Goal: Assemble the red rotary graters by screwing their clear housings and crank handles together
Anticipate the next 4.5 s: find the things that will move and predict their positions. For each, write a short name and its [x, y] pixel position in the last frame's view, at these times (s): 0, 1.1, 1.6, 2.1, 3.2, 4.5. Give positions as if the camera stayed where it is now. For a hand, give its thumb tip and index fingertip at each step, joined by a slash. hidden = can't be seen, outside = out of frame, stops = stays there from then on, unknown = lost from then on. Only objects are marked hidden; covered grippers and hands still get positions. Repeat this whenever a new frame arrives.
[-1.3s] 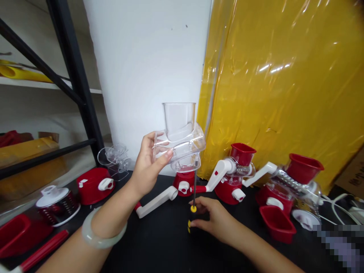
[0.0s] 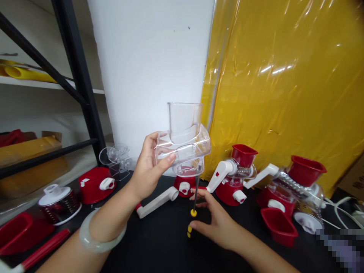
right hand: [190, 224]/[192, 193] [187, 232]/[192, 192] [192, 228]/[191, 194] [191, 225]/[190, 193] [191, 226]/[188, 195] [187, 239]/[186, 196]

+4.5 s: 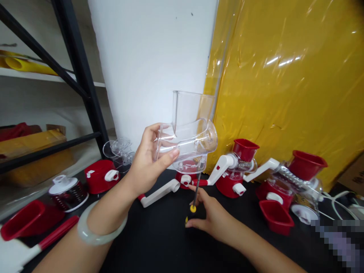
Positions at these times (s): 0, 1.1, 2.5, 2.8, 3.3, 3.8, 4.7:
right hand: [188, 226]/[188, 187] [191, 226]/[186, 189] [190, 228]/[185, 191] [191, 229]/[186, 192] [192, 223]/[186, 191] [187, 229]/[185, 190] [186, 236]/[186, 191]

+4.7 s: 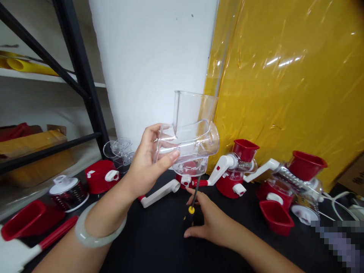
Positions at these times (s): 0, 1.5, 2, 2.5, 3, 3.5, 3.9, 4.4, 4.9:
clear plastic grater housing: [189, 136] [189, 136] [189, 136] [190, 136] [189, 135] [180, 128] [133, 135] [175, 185] [168, 189]
black and yellow screwdriver: [194, 202] [195, 202] [195, 202] [195, 204] [196, 205] [195, 203] [230, 196] [238, 195] [223, 211]
left hand: [180, 153]/[169, 129] [180, 153]/[169, 129] [180, 153]/[170, 129] [180, 151]/[169, 129] [179, 152]/[169, 129] [167, 142]/[158, 122] [117, 161]/[108, 130] [167, 192]/[162, 179] [154, 185]/[165, 193]
right hand: [186, 237]/[186, 191] [186, 236]/[185, 192] [189, 237]/[183, 193] [188, 234]/[184, 193] [187, 248]/[183, 197] [191, 235]/[179, 208] [219, 218]/[217, 209] [225, 214]/[225, 211] [222, 230]/[222, 229]

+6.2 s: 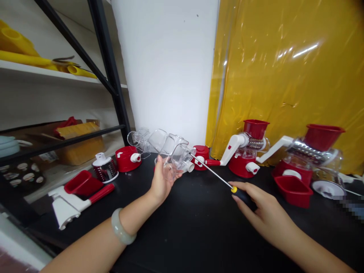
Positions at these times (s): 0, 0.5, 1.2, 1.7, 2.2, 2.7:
clear plastic grater housing: [172, 149] [167, 147] [167, 146] [168, 145] [169, 146] [180, 171]
black and yellow screwdriver: [225, 183] [225, 183] [223, 184] [221, 184] [222, 185] [247, 182]
left hand: [162, 153]/[172, 160] [160, 154]/[166, 155] [165, 157]/[162, 154] [165, 157]/[161, 153] [165, 158]/[162, 154] [182, 190]/[186, 168]
right hand: [235, 197]/[228, 186] [235, 198]/[228, 187] [235, 204]/[227, 188] [233, 203]/[228, 182] [234, 207]/[230, 198] [261, 191]/[264, 191]

